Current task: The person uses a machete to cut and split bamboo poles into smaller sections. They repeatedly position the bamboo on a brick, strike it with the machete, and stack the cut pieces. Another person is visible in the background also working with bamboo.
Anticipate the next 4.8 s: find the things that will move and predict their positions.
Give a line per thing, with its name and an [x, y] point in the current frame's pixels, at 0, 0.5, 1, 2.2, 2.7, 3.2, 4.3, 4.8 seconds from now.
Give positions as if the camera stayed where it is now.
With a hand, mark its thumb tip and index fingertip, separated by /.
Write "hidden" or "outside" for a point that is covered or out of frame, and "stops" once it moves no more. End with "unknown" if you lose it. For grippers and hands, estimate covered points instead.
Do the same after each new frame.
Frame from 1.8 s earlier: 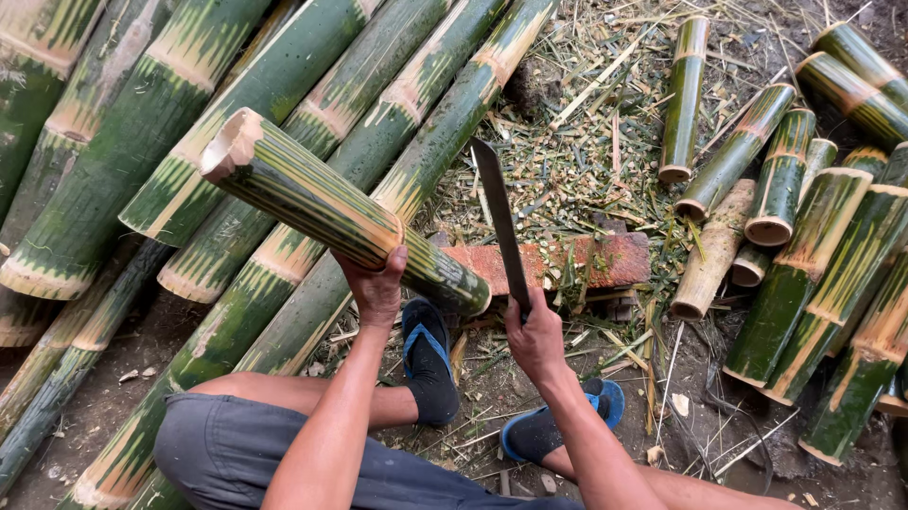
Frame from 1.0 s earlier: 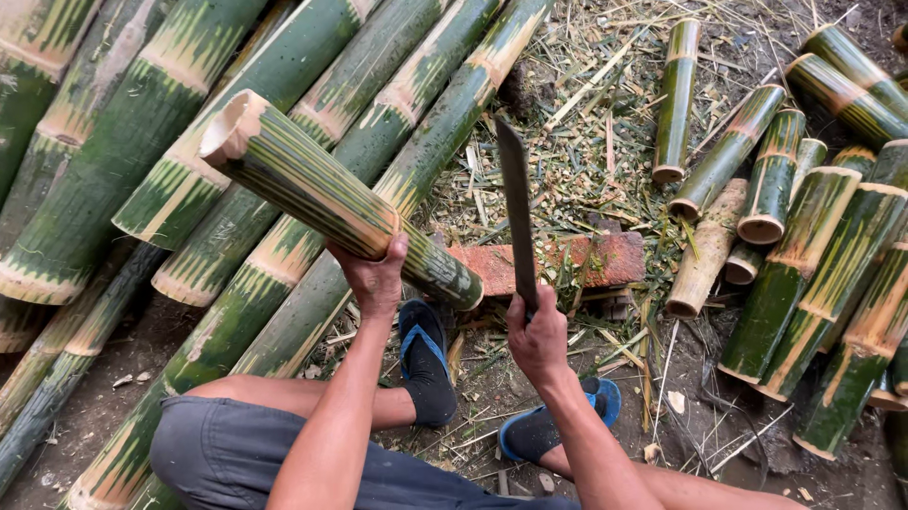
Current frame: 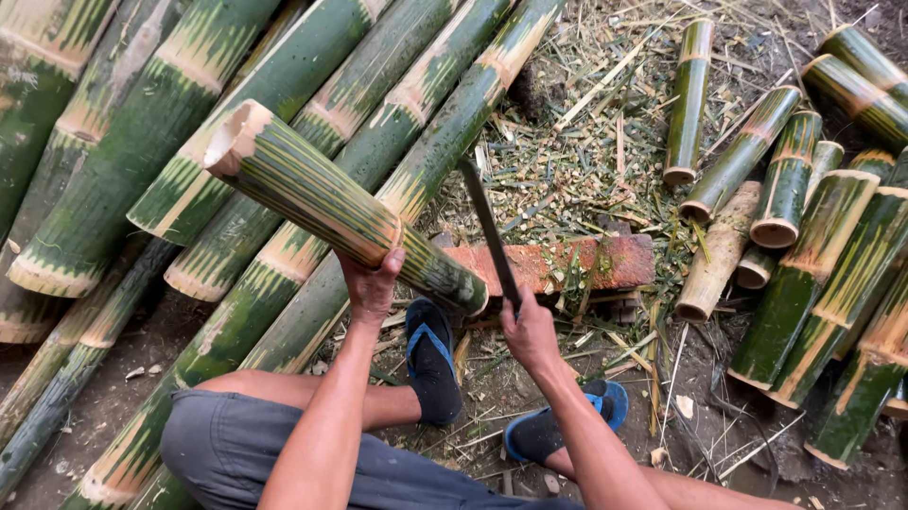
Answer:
machete with blue handle: [492, 241] [493, 281] [517, 241] [486, 272] [505, 241] [496, 250] [489, 272] [514, 243]
left hand: [401, 250]/[353, 217] [392, 255]/[347, 215] [401, 242]/[343, 216] [397, 257]/[371, 216] [412, 237]/[349, 211] [405, 246]/[353, 211] [392, 249]/[335, 215] [404, 246]/[339, 221]
right hand: [510, 306]/[516, 306] [508, 325]/[515, 320] [512, 297]/[521, 296] [499, 314]/[507, 309] [514, 306]/[524, 304] [509, 302]/[516, 299] [501, 321]/[508, 318] [512, 304]/[522, 303]

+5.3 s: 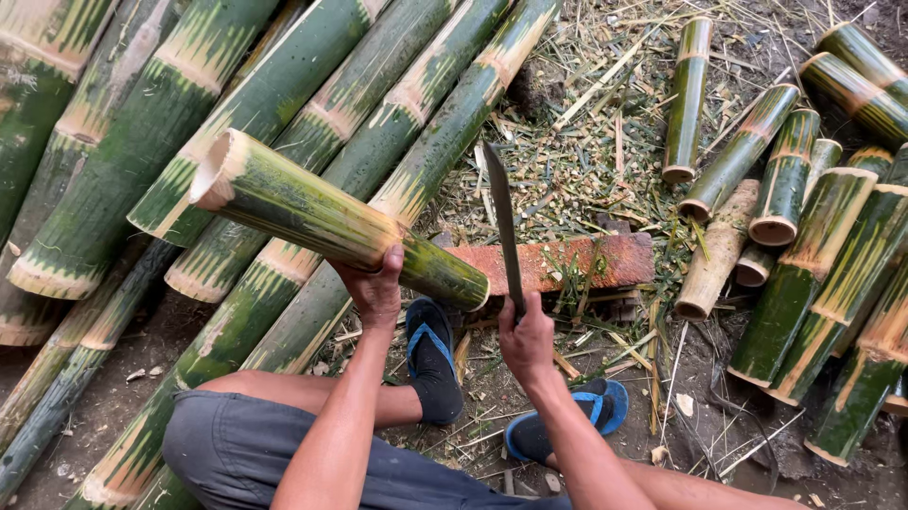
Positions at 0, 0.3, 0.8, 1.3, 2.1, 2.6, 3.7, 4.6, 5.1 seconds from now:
machete with blue handle: [506, 238] [490, 247] [489, 257] [490, 276] [495, 242] [491, 272] [506, 278] [506, 278] hidden
green bamboo section with tan streaks: [352, 229] [354, 229] [352, 232] [352, 228] [349, 230] [350, 232] [425, 244] [818, 322] [905, 293]
left hand: [396, 250]/[332, 228] [399, 254]/[337, 225] [395, 260]/[342, 226] [392, 254]/[335, 226] [393, 256]/[341, 225] [384, 261]/[333, 226] [398, 237]/[427, 219] [840, 378]/[819, 310] [869, 413]/[877, 373]
right hand: [507, 302]/[516, 301] [504, 304]/[510, 297] [505, 312]/[511, 308] [504, 322]/[513, 317] [509, 302]/[517, 298] [505, 318]/[512, 313] [589, 297]/[576, 305] [815, 475]/[773, 431] [841, 400]/[863, 403]

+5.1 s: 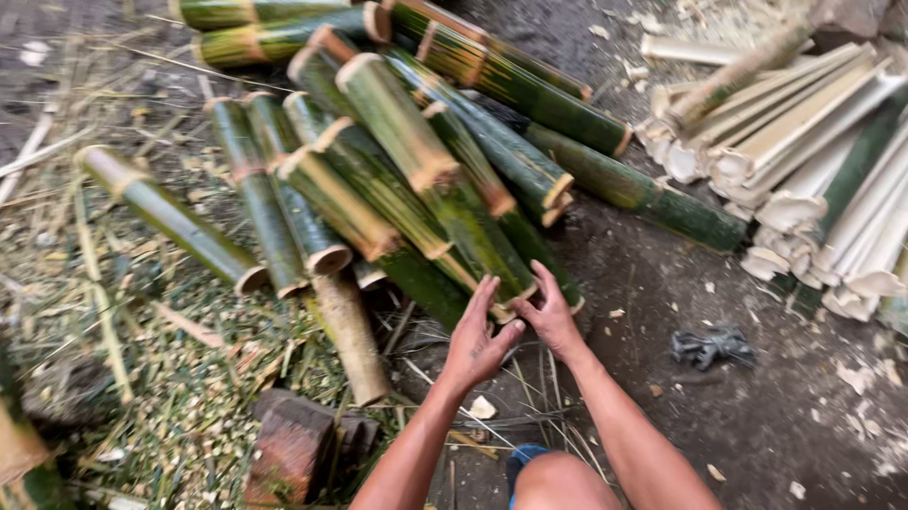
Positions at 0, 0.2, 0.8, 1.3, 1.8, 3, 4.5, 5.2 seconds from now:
olive-green bamboo section: [638, 191] [638, 191] [638, 191] [621, 203] [639, 184] [725, 221] outside outside
left hand: [519, 329]/[493, 278] [544, 289]/[520, 249] [646, 292]/[631, 271] [662, 272]/[631, 264] [627, 276]/[611, 272] [689, 205]/[683, 206] outside outside
right hand: [516, 300]/[534, 262] [588, 269]/[600, 254] [695, 257]/[706, 261] [709, 260]/[726, 259] [679, 256]/[734, 270] [788, 357]/[794, 353] outside outside

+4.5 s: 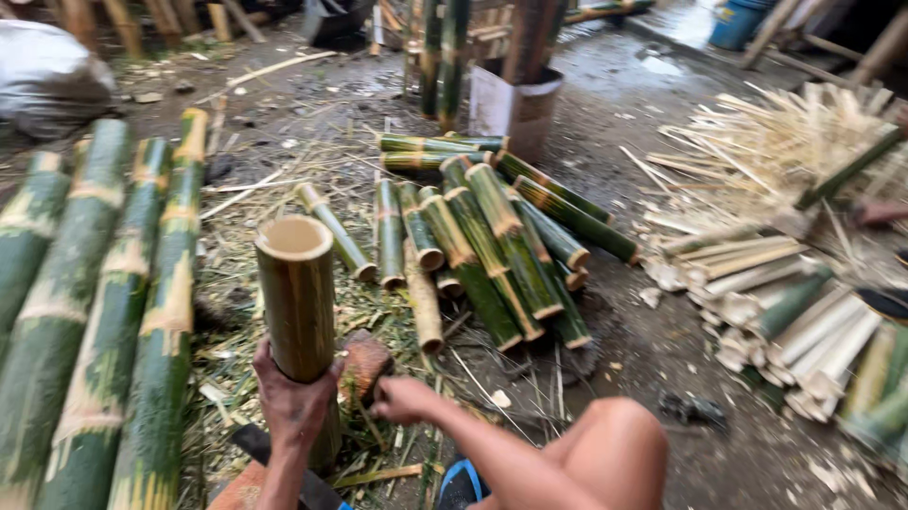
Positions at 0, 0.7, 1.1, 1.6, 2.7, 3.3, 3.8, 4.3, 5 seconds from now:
machete with blue handle: [301, 479] [300, 485] [300, 485] [321, 420] [286, 440] [235, 426] [198, 468] [263, 433] [206, 427]
olive-green bamboo section: [302, 333] [192, 407] [154, 400] [170, 434] [145, 454] [152, 448] [118, 477] [111, 492] [121, 466]
left hand: [339, 365]/[272, 338] [252, 420]/[172, 417] [230, 416]/[137, 423] [171, 418]/[25, 439] [82, 450]/outside [57, 469]/[3, 426] outside outside outside/[10, 457]
right hand: [372, 412]/[380, 399] [356, 506]/[374, 492] outside [362, 474]/[368, 459] [341, 454]/[360, 483] [335, 460]/[352, 472] [292, 493]/[308, 494] [341, 464]/[348, 445] [312, 473]/[317, 451]

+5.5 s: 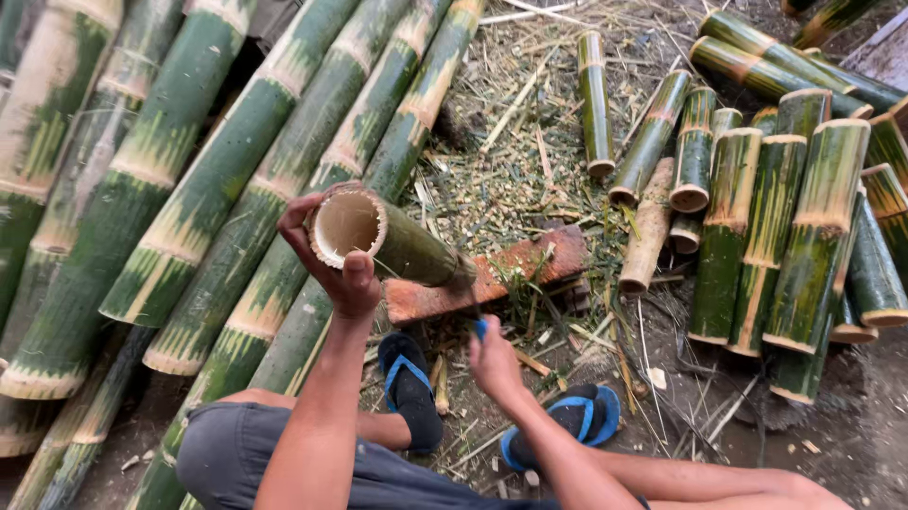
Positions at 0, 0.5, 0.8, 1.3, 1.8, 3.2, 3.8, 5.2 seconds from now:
machete with blue handle: [465, 276] [476, 287] [457, 305] [467, 275] [474, 290] [485, 294] [481, 283] [452, 281]
olive-green bamboo section: [400, 245] [387, 258] [394, 249] [389, 241] [380, 241] [387, 252] [385, 245] [407, 235]
left hand: [355, 260]/[315, 200] [361, 241]/[264, 193] [367, 244]/[304, 188] [360, 231]/[298, 190] [356, 212]/[285, 189] [343, 248]/[274, 201] [337, 227]/[283, 192] [365, 238]/[329, 190]
right hand: [477, 340]/[490, 324] [490, 332]/[495, 345] [470, 344]/[470, 357] [481, 325]/[476, 350] [483, 328]/[475, 357] [499, 334]/[500, 370] [499, 326]/[502, 359] [468, 339]/[466, 352]

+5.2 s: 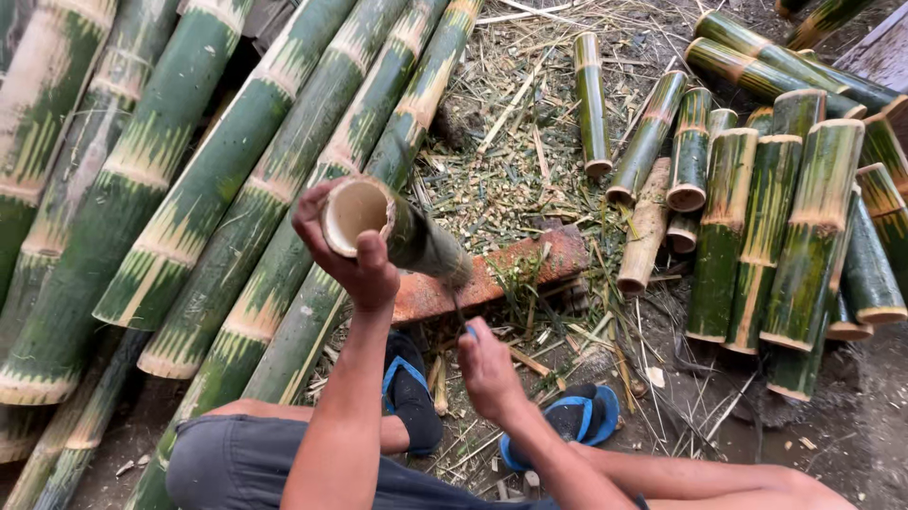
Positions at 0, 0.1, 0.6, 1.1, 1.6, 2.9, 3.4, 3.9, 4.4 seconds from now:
machete with blue handle: [450, 283] [465, 294] [470, 292] [475, 290] [522, 298] [429, 286] [484, 300] [480, 292] [488, 289]
olive-green bamboo section: [406, 238] [395, 238] [399, 245] [406, 248] [379, 251] [394, 250] [363, 259] [372, 261] [377, 262]
left hand: [364, 241]/[327, 193] [335, 234]/[309, 189] [317, 240]/[325, 188] [328, 239]/[343, 182] [314, 246]/[247, 209] [336, 251]/[296, 207] [278, 246]/[217, 237] [310, 267]/[273, 217] [304, 273]/[286, 200]
right hand: [467, 341]/[464, 354] [469, 331]/[467, 347] [481, 338]/[480, 350] [488, 332]/[491, 353] [533, 342]/[522, 365] [463, 346]/[467, 366] [497, 346]/[499, 368] [484, 330]/[484, 357] [499, 321]/[499, 346]

